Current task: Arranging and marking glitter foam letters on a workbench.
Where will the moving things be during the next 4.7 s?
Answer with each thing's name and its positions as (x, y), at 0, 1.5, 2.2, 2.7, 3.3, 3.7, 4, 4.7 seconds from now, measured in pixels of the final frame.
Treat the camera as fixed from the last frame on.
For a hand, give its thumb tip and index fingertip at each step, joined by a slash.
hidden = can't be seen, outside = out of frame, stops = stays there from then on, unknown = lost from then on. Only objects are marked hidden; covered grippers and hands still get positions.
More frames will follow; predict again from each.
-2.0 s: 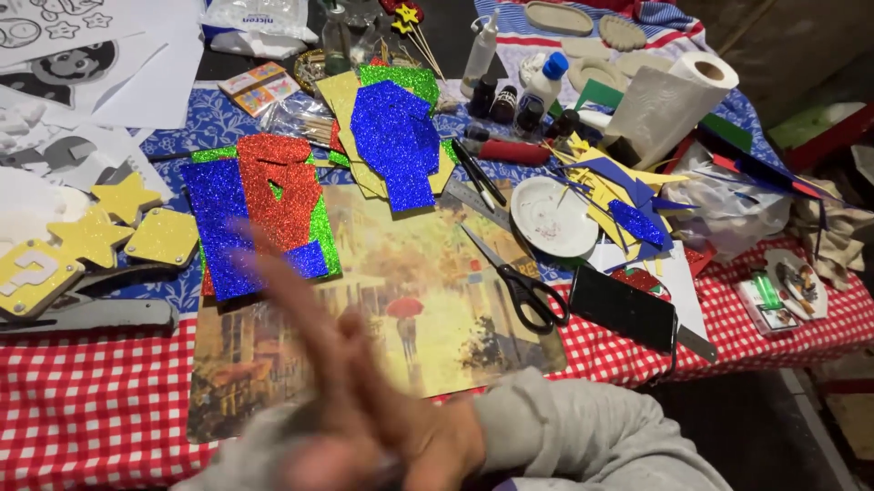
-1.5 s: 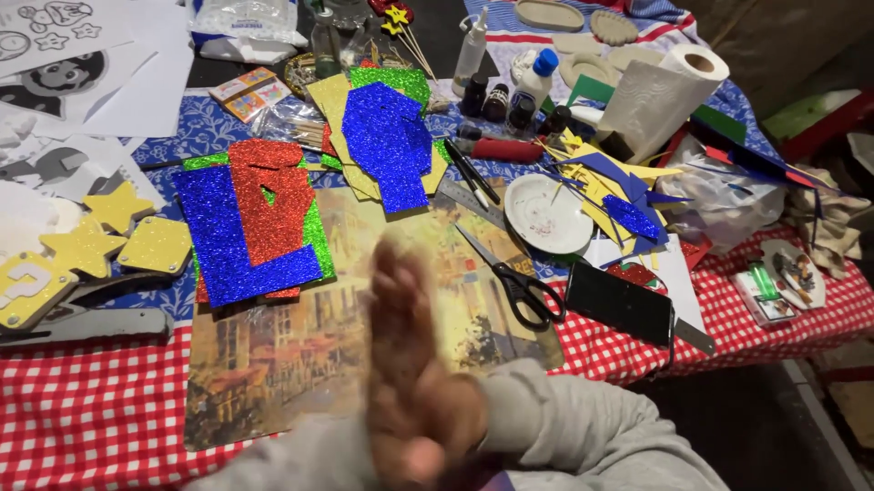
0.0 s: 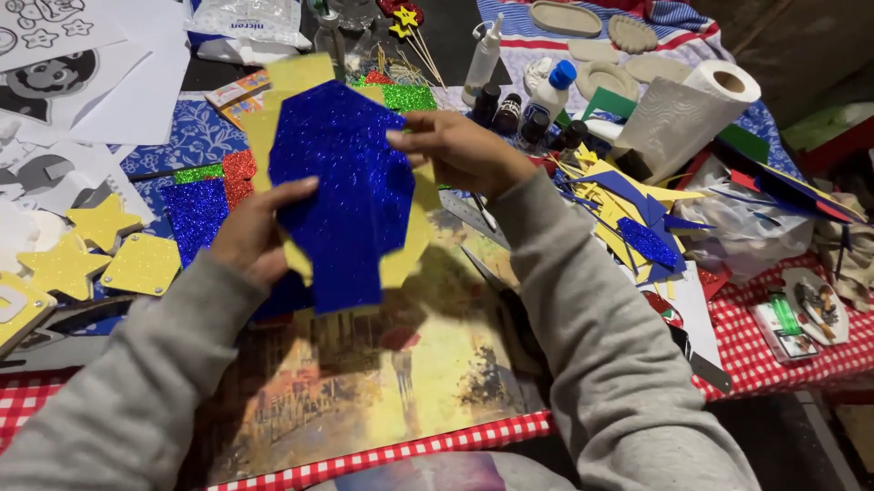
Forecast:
green glitter letter Z: (406, 98) (392, 114) (400, 254) (380, 322) (537, 306) (539, 324) (543, 327) (541, 332)
red glitter letter E: hidden (347, 136) (337, 278) (318, 324) (421, 342) (430, 339) (407, 338) (414, 340)
green glitter letter F: hidden hidden (285, 237) (266, 295) (364, 306) (358, 295) stops
blue glitter letter L: (198, 218) (198, 218) (198, 218) (198, 218) (198, 218) (198, 218) (198, 218) (235, 243)
blue glitter letter I: (344, 232) (226, 387) (133, 466) (167, 481) stops
stack of blue and yellow round foam letters: (341, 175) (236, 337) (138, 374) (151, 397) stops
left hand: (316, 188)/(330, 183) (197, 374)/(213, 343) (114, 387)/(65, 356) (330, 378)/(340, 346) (391, 367)/(359, 318) (399, 387)/(385, 325) (418, 418)/(396, 351) (295, 330)/(303, 272)
right hand: (386, 139)/(379, 143) (391, 89)/(400, 82) (396, 200)/(385, 191) (415, 255)/(400, 255) (563, 248)/(556, 240) (564, 255)/(550, 245) (564, 259)/(552, 251) (564, 263)/(554, 256)

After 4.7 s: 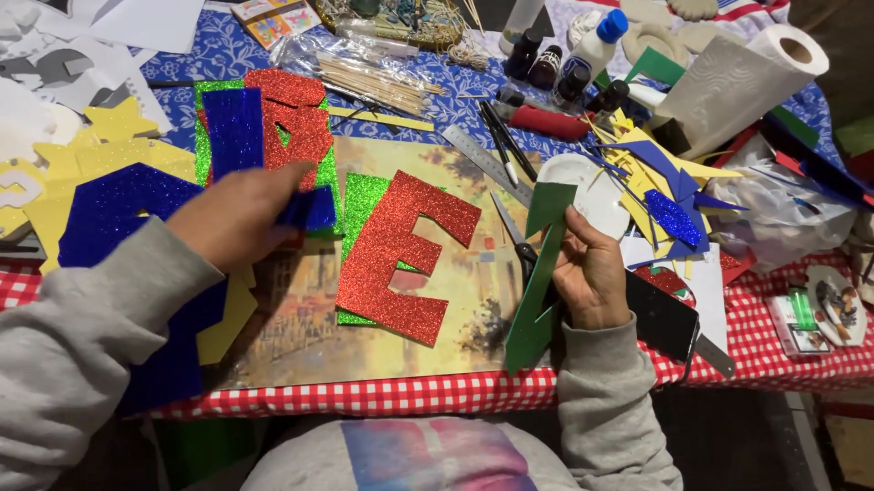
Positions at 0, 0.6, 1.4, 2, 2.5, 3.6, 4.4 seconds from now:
green glitter letter Z: (541, 277) (539, 277) (537, 271) (535, 272) (535, 273) (515, 272) (334, 274)
blue glitter letter L: (239, 143) (386, 243) (351, 258) stops
blue glitter letter I: (157, 348) (157, 348) (74, 297) (27, 274) (41, 271) (73, 214) (94, 273)
left hand: (292, 237)/(305, 179) (398, 321)/(438, 277) (143, 302)/(26, 253) (20, 286)/outside (5, 273)/outside (187, 336)/(199, 257) (146, 295)/(54, 264)
right hand: (575, 211)/(566, 203) (576, 212)/(564, 203) (571, 208)/(560, 199) (568, 209)/(557, 198) (568, 209)/(558, 198) (556, 211)/(546, 200) (397, 193)/(390, 191)

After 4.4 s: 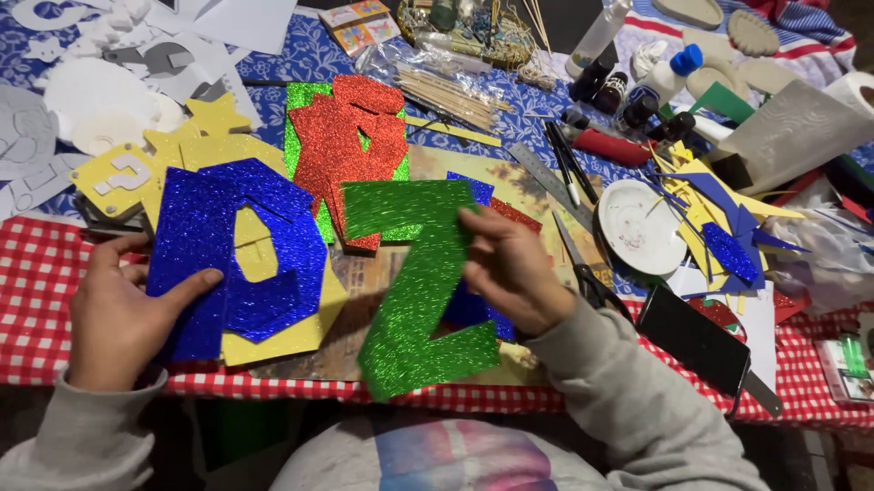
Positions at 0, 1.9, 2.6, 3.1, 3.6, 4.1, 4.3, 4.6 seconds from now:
green glitter letter Z: (421, 284) hidden (109, 267) (228, 262) stops
blue glitter letter L: (475, 307) (475, 307) (475, 307) (475, 307) (486, 281) (473, 287) (415, 257) (403, 262)
blue glitter letter I: (191, 259) hidden (56, 271) (178, 261) stops
yellow glitter letter L: hidden (247, 228) (305, 193) (548, 221) (552, 237) (505, 260) (470, 277) (472, 270)
stack of blue and yellow round foam letters: (257, 252) hidden (172, 257) (277, 259) stops
right hand: (472, 208)/(462, 205) (353, 129)/(401, 84) (371, 265)/(364, 211) (564, 309)/(582, 263) (569, 319)/(587, 274) (532, 335)/(546, 292) (481, 360)/(493, 312) (465, 382)/(476, 325)

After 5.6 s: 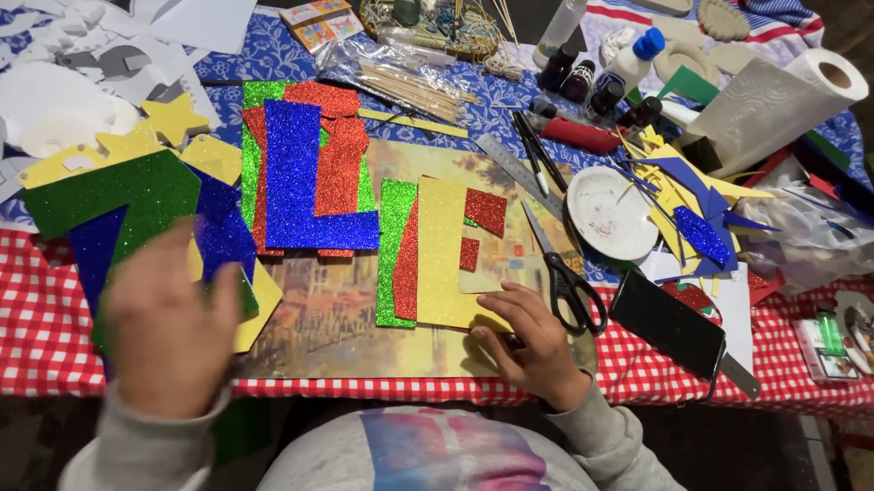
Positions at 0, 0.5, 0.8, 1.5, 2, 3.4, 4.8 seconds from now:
green glitter letter Z: (148, 211) (133, 251) (223, 225) (465, 311) (528, 296) (441, 263) (465, 240)
red glitter letter E: (410, 259) (410, 259) (410, 259) (410, 259) (410, 259) (410, 259) (497, 218)
green glitter letter F: (393, 239) (393, 239) (393, 239) (393, 239) (393, 239) (393, 239) (470, 210)
blue glitter letter I: (96, 252) (75, 247) (155, 239) (482, 336) (451, 283) (428, 234) hidden
yellow glitter letter L: (445, 262) (449, 263) (448, 195) (448, 195) (448, 195) (448, 195) (478, 232)
left hand: (249, 276)/(220, 225) (149, 310)/(49, 282) (209, 287)/(187, 269) (437, 355)/(434, 289) (416, 289)/(421, 278) (361, 262)/(358, 256) (432, 245)/(435, 222)
right hand: (476, 333)/(481, 301) (473, 329)/(482, 303) (464, 318)/(468, 290) (504, 282)/(504, 272) (583, 270)/(573, 263) (492, 230)/(482, 218) (478, 246)/(488, 214)

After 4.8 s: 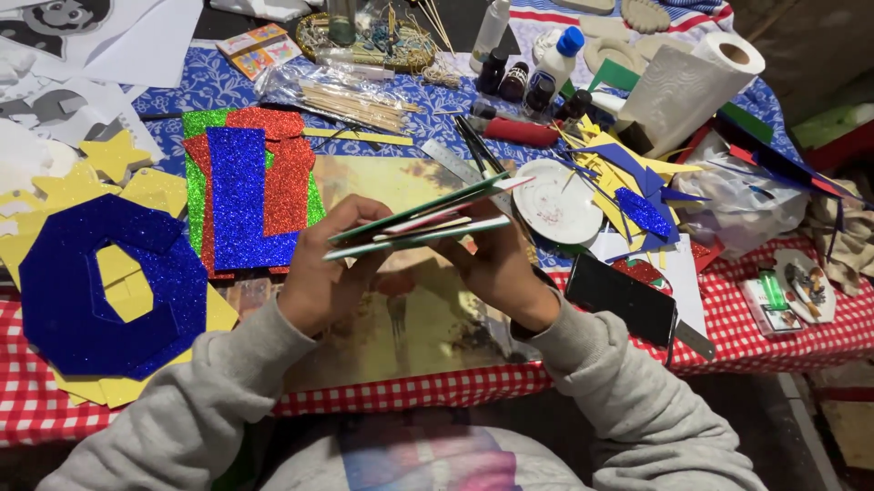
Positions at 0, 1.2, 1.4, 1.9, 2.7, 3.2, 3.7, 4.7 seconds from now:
green glitter letter Z: (417, 237) (415, 233) (415, 229) (413, 229) (418, 228) (406, 254) (402, 240) (407, 232)
red glitter letter E: (444, 213) (476, 206) (518, 191) (444, 191) (473, 169) (474, 155) (457, 188) (482, 199)
green glitter letter F: (417, 209) (407, 203) (407, 188) (402, 188) (377, 181) (403, 153) (388, 167) (390, 171)
blue glitter letter I: hidden (388, 237) (388, 226) (387, 228) (384, 233) (390, 227) (395, 221) (375, 220)
yellow glitter letter L: (430, 229) (456, 240) (408, 199) (410, 200) (391, 196) (419, 236) (388, 216) (372, 177)
left hand: (389, 247)/(388, 225) (394, 254)/(394, 235) (395, 251)/(396, 236) (396, 250)/(395, 217) (389, 259)/(397, 226) (381, 264)/(394, 248) (386, 252)/(387, 226) (383, 250)/(352, 198)
right hand: (431, 242)/(437, 211) (448, 266)/(446, 211) (489, 237)/(486, 205) (484, 209)/(445, 207) (483, 200)/(472, 184) (471, 204)/(473, 179) (466, 217)/(469, 202) (463, 273)/(444, 218)

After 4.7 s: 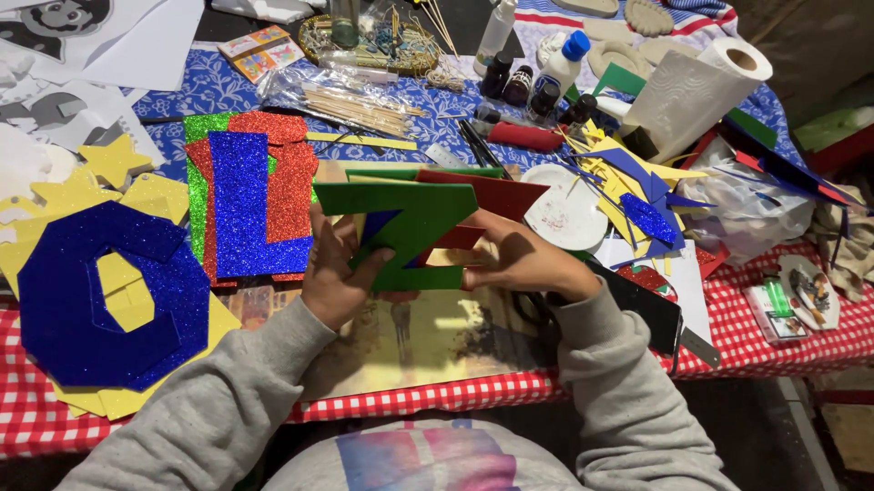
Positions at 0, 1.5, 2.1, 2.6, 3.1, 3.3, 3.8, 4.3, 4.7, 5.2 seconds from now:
green glitter letter Z: (410, 235) (429, 258) (431, 272) (435, 247) (412, 191) (406, 188) (364, 180) stops
red glitter letter E: (485, 202) (437, 190) (431, 180) (431, 179) (438, 202) (435, 198) (444, 196) stops
green glitter letter F: (396, 175) (374, 200) (359, 180) (379, 175) hidden hidden hidden hidden hidden hidden
blue glitter letter I: (378, 222) (394, 255) (396, 224) (384, 236) (388, 172) (387, 170) (391, 167) stops
yellow glitter letter L: (376, 180) (423, 224) (402, 198) (397, 188) hidden hidden hidden hidden hidden hidden
stack of blue and yellow round foam letters: (120, 295) (120, 295) (120, 295) (120, 295) (120, 295) (120, 295) (120, 295) (149, 288) stops
stack of red and green glitter letters: (284, 185) (284, 185) (284, 185) (284, 185) (284, 185) (284, 185) (284, 185) (292, 171) (273, 152) (264, 147)
left hand: (386, 252)/(355, 201) (396, 278)/(383, 224) (396, 270)/(383, 233) (394, 262)/(351, 222) (388, 266)/(360, 204) (377, 257)/(345, 206) (214, 301)/(182, 271) (171, 342)/(36, 294) (153, 332)/(67, 286) (121, 328)/(106, 301)
right hand: (466, 276)/(447, 220) (499, 186)/(504, 157) (490, 272)/(486, 256) (456, 205)/(465, 152) (435, 143)/(435, 125) (429, 144)/(431, 118) (355, 185)/(359, 169) (302, 209)/(336, 182) (278, 188)/(292, 189) (279, 205)/(282, 176)

